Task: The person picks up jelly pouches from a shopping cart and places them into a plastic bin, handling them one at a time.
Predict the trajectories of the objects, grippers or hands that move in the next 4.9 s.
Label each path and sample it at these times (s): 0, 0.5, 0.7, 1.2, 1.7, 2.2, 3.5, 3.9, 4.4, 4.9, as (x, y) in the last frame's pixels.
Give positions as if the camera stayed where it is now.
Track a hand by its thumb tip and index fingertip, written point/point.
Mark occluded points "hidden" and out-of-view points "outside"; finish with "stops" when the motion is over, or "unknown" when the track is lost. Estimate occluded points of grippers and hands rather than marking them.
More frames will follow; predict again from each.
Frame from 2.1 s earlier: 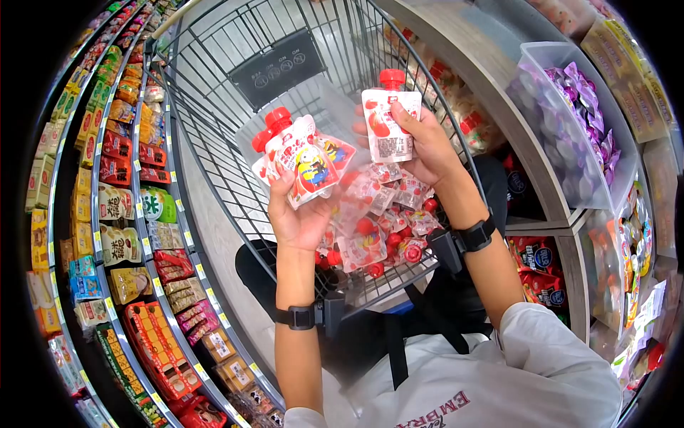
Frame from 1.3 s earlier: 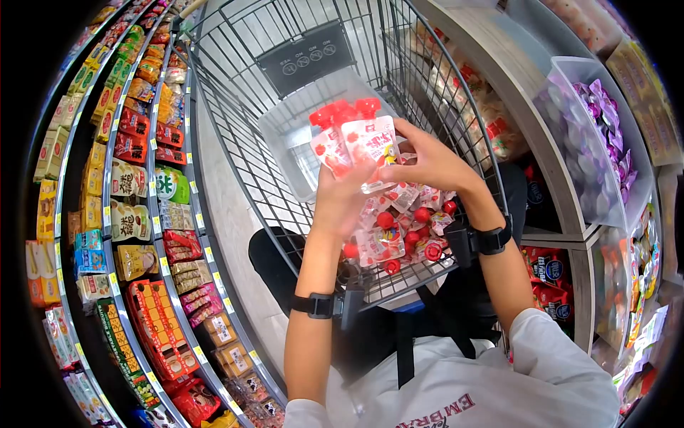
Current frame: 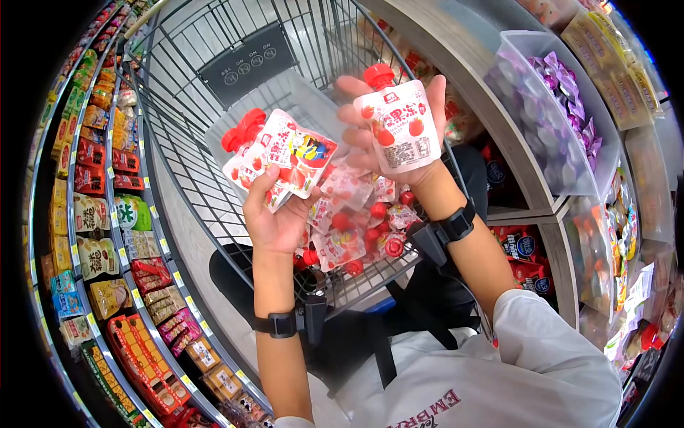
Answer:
white strawberry jelly pouch with red cap: hidden hidden hidden hidden hidden (325, 137) (348, 123) (348, 124) (349, 124) hidden
white strawberry jelly pouch with red cap: (296, 151) (297, 151) (297, 151) (297, 151) (280, 153) (292, 164) (270, 171) (270, 171) (270, 171) (314, 149)
white strawberry jelly pouch with red cap: hidden hidden hidden hidden hidden hidden (283, 146) (283, 146) (284, 146) (335, 143)
left hand: (270, 164)/(285, 145) (271, 165)/(284, 143) (271, 165)/(284, 143) (270, 164)/(284, 144) (270, 161)/(279, 146) (295, 156)/(310, 143) (259, 164)/(287, 141) (259, 163)/(288, 140) (261, 163)/(288, 140) (310, 168)/(309, 133)
right hand: (447, 74)/(337, 82) (450, 75)/(342, 81) (452, 75)/(344, 82) (455, 75)/(345, 82) (373, 127)/(316, 113) (342, 160)/(326, 128) (374, 132)/(317, 109) (376, 122)/(317, 109) (369, 111)/(319, 109) (325, 165)/(316, 140)

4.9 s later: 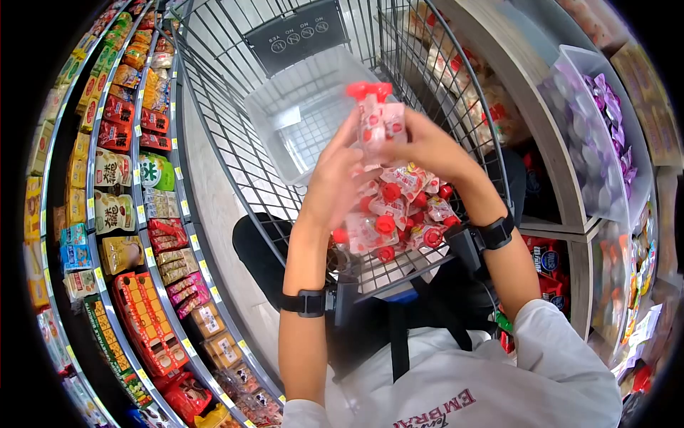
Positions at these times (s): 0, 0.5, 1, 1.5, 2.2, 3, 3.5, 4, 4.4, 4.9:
white strawberry jelly pouch with red cap: (370, 125) (379, 128) (381, 139) (360, 132) (364, 122) (381, 108) (292, 91) (268, 114) (282, 104) (274, 102)
white strawberry jelly pouch with red cap: (392, 123) (412, 107) (411, 108) (409, 108) (382, 121) (403, 108) (322, 80) (293, 112) (308, 106) (319, 87)
left hand: (365, 144)/(366, 108) (366, 139)/(360, 111) (368, 145)/(363, 114) (332, 132)/(333, 113) (358, 143)/(338, 115) (307, 139)/(310, 123) (229, 97)/(234, 94) (224, 106)/(237, 107) (233, 93)/(242, 96) (237, 89)/(242, 93)
right hand: (380, 144)/(371, 117) (408, 109)/(399, 96) (408, 106)/(398, 94) (411, 104)/(399, 94) (375, 138)/(367, 122) (388, 120)/(388, 99) (312, 90)/(313, 85) (281, 116)/(282, 113) (303, 110)/(299, 109) (316, 89)/(321, 84)

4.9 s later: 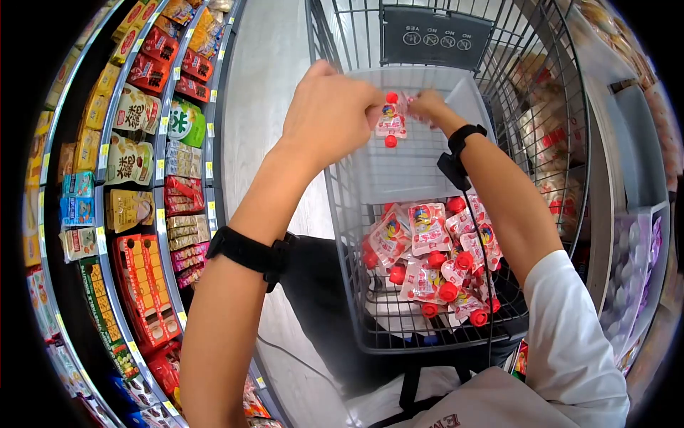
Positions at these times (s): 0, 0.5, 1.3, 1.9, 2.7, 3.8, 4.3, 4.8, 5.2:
white strawberry jelly pouch with red cap: (413, 108) (391, 112) stops
white strawberry jelly pouch with red cap: (427, 229) (427, 229) (427, 229) (427, 229) (422, 231) (413, 116) stops
white strawberry jelly pouch with red cap: hidden hidden hidden hidden hidden hidden hidden (453, 223) (434, 98)
left hand: (356, 106)/(363, 116) (351, 105)/(360, 114) (359, 106)/(358, 110) (350, 100)/(353, 109) (353, 98)/(353, 105) (349, 94)/(358, 103) (349, 96)/(353, 104) (346, 98)/(346, 109) (347, 92)/(352, 104)
right hand: (408, 109)/(413, 104) (381, 111)/(389, 110) (395, 125)/(394, 124) (403, 159)/(399, 155) (427, 232)/(416, 216) (401, 144)/(399, 107) (442, 196)/(440, 184) (462, 218)/(459, 211) (450, 100)/(458, 107)

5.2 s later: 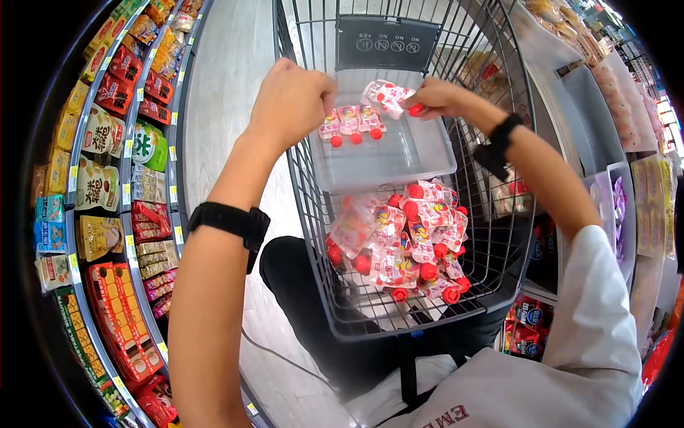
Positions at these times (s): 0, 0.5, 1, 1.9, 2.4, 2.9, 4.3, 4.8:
white strawberry jelly pouch with red cap: (389, 98) (381, 113) (381, 99) (387, 118) (373, 125) stops
white strawberry jelly pouch with red cap: hidden hidden hidden hidden (407, 206) (425, 152) (389, 114) (365, 96)
right hand: (404, 100)/(411, 105) (383, 126)/(385, 123) (384, 89)/(393, 91) (383, 119)/(378, 113) (414, 203)/(395, 200) (442, 135)/(445, 124) (376, 110)/(387, 115) (356, 96)/(372, 95)

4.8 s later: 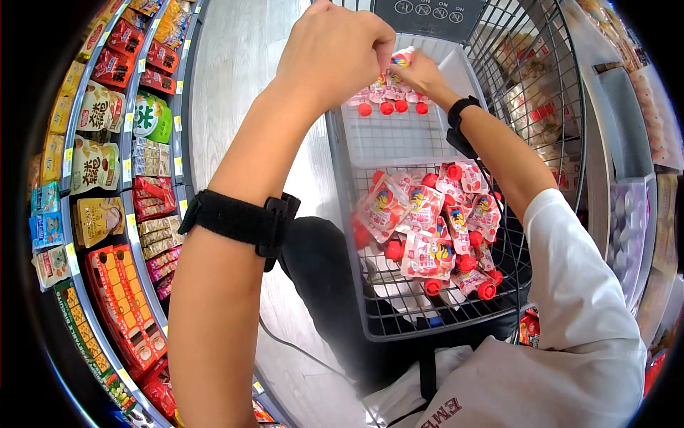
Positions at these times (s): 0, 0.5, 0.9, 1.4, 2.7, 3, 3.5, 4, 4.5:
white strawberry jelly pouch with red cap: (400, 62) (373, 89) (372, 90) (409, 81) (411, 70) (422, 76) (415, 82) (430, 86) (429, 91)
right hand: (390, 61)/(407, 62) (351, 58)/(354, 77) (354, 59)/(360, 72) (398, 56)/(405, 69) (405, 55)/(398, 67) (421, 60)/(414, 71) (418, 64)/(413, 74) (428, 69)/(431, 74) (425, 98)/(422, 78)

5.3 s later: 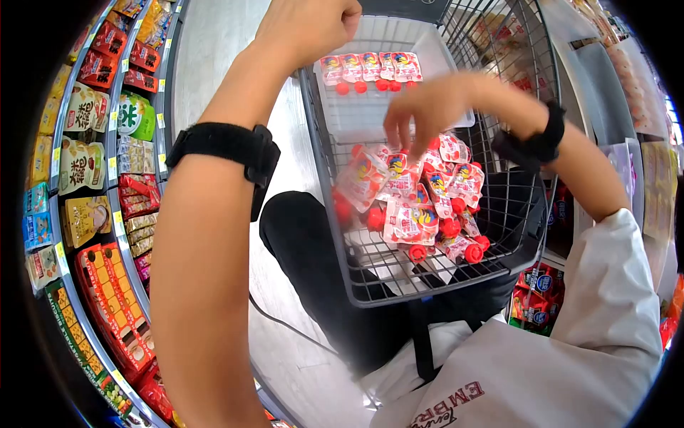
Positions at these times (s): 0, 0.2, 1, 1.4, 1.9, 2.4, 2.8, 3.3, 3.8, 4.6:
white strawberry jelly pouch with red cap: (410, 223) (409, 224) (389, 178) (345, 106) stops
white strawberry jelly pouch with red cap: (439, 193) (439, 193) (439, 193) (439, 193) (439, 193) (440, 190) (414, 84) (368, 112) (358, 113) (363, 110)
right hand: (419, 162)/(406, 140) (418, 228)/(408, 197) (426, 184)/(408, 166) (349, 102)/(353, 102) (374, 106)/(374, 102) (446, 190)/(430, 186) (432, 105)/(428, 93) (363, 118)/(368, 118) (363, 125)/(375, 117) (427, 195)/(416, 170)

